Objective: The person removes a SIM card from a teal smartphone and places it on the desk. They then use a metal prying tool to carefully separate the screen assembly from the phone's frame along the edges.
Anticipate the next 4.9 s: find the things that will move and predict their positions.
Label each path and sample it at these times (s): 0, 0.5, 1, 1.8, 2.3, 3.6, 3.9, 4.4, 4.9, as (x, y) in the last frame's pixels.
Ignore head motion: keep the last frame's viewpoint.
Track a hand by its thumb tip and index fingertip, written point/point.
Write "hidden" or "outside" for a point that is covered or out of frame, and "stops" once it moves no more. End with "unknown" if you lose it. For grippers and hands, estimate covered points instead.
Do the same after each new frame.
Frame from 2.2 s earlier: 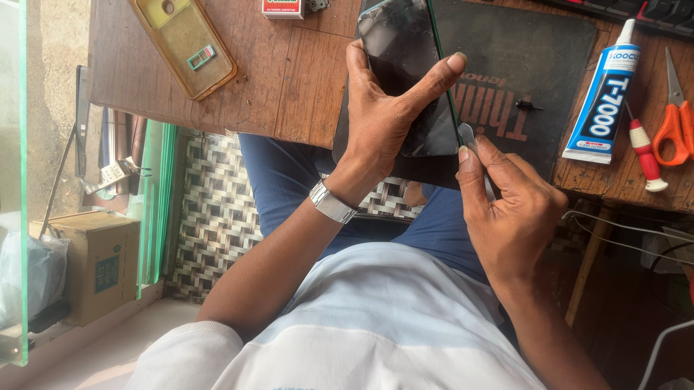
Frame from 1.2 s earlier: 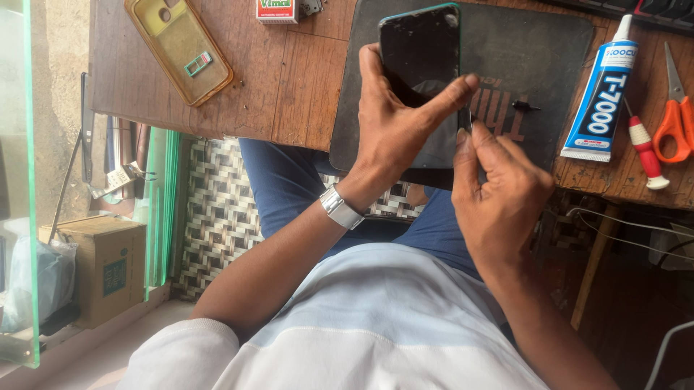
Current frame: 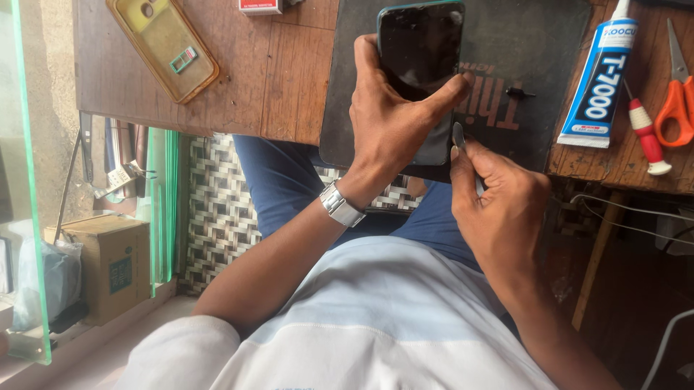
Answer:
teal smartphone with cracked screen: (418, 82) (411, 79) (451, 67) (435, 78) stops
metal prying tool: (468, 158) (459, 148) (499, 136) (429, 137) (399, 132) (413, 126) (412, 125) (411, 126) (395, 116)
left hand: (465, 78)/(400, 51) (463, 72)/(394, 50) (459, 97)/outside (412, 44)/(429, 18) (384, 71)/(390, 44) (381, 76)/(389, 51) (382, 74)/(390, 49) (381, 77)/(389, 50) (389, 83)/(398, 53)
right hand: (459, 149)/(455, 141) (455, 147)/(451, 143) (487, 139)/(494, 123) (427, 139)/(422, 134) (402, 132)/(395, 131) (417, 132)/(408, 127) (415, 130)/(407, 127) (413, 127)/(406, 126) (402, 111)/(401, 118)

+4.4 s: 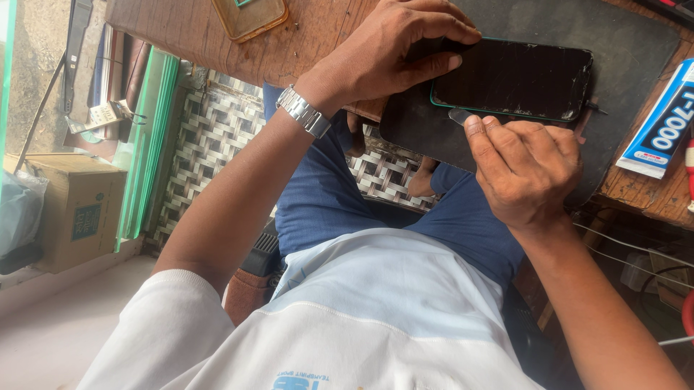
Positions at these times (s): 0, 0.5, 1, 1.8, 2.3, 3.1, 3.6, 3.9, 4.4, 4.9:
metal prying tool: (476, 122) (466, 109) (463, 107) (478, 110) (484, 112) (484, 113) (495, 114) (497, 113) stops
left hand: (458, 66)/(473, 41) (464, 74)/(482, 45) (466, 73)/(485, 45) (465, 74)/(483, 48) (464, 71)/(486, 46) (456, 109)/(493, 45) (454, 111)/(490, 46) (455, 113)/(490, 46) (461, 110)/(497, 41) (453, 108)/(495, 42)
right hand: (478, 124)/(470, 121) (476, 105)/(472, 112) (477, 107)/(475, 112) (485, 116)/(485, 110) (502, 111)/(489, 110) (504, 112)/(496, 112) (513, 118)/(514, 118) (506, 113)/(506, 113) (510, 119)/(512, 113) (505, 112)/(520, 131)

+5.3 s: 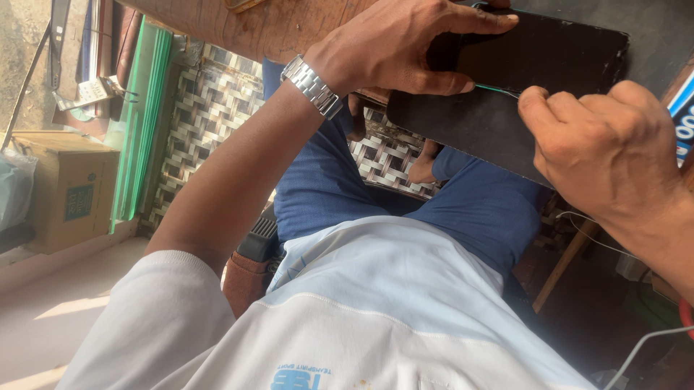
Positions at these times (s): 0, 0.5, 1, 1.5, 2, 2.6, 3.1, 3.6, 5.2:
teal smartphone with cracked screen: (540, 55) (541, 55) (539, 56) (536, 57) (539, 57) (537, 59) (535, 63) (534, 64) (530, 71)
metal prying tool: (519, 97) (522, 100) (527, 97) (547, 105) (549, 100) (560, 109) (565, 115) (575, 117) (567, 125)
left hand: (466, 90)/(509, 19) (464, 90)/(510, 17) (465, 92)/(511, 18) (464, 92)/(508, 18) (464, 95)/(506, 20) (461, 94)/(504, 20) (461, 94)/(498, 22) (457, 95)/(496, 24) (454, 84)/(489, 25)
right hand: (568, 106)/(554, 115) (542, 107)/(551, 114) (537, 106)/(552, 123) (578, 108)/(571, 118) (554, 108)/(565, 115) (589, 119)/(584, 130) (578, 128)/(588, 140) (588, 124)/(589, 130) (568, 130)/(572, 131)

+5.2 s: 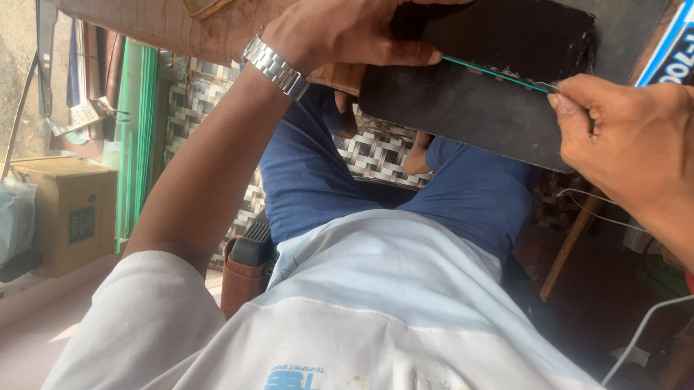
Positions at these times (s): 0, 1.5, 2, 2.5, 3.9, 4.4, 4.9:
teal smartphone with cracked screen: (510, 38) (480, 30) (472, 21) (473, 21) (477, 22) hidden hidden
metal prying tool: (554, 90) (544, 110) (529, 91) (531, 85) (501, 80) (496, 80) (490, 81)
left hand: (434, 61)/outside (443, 47)/outside (441, 48)/(523, 7) (441, 46)/(522, 8) (445, 43)/(521, 9) unknown
right hand: (556, 94)/(560, 96) (549, 122)/(550, 109) (529, 81)/(521, 85) (533, 84)/(527, 89) (537, 78)/(536, 88) (522, 80)/(518, 78) (528, 79)/(520, 88)

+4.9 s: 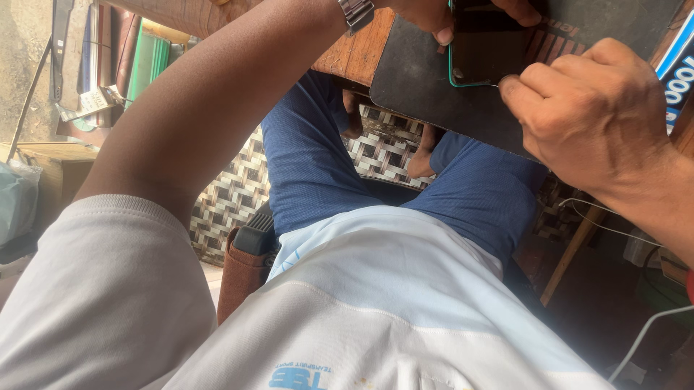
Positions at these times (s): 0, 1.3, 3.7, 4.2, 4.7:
metal prying tool: (498, 85) (490, 83) (496, 87) (490, 89) (488, 96)
right hand: (535, 84)/(527, 92) (524, 83)/(533, 109) (508, 85)/(518, 102) (500, 85)/(513, 97) (498, 89)/(506, 105)

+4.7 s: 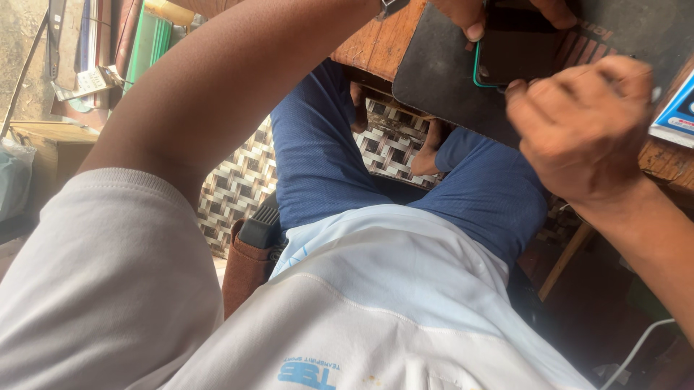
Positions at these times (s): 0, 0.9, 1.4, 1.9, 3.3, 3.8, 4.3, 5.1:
teal smartphone with cracked screen: hidden (518, 30) (512, 28) (508, 29) hidden (477, 15) (489, 11) (528, 20)
metal prying tool: (507, 90) (530, 97) (529, 96) (555, 87) (444, 97) (459, 80) (463, 75) (500, 63)
right hand: (519, 84)/(525, 100) (536, 91)/(532, 101) (541, 94)/(541, 102) (576, 78)/(567, 83) (447, 123)/(455, 93) (472, 72)/(476, 73) (488, 51)/(479, 64) (503, 64)/(501, 68)

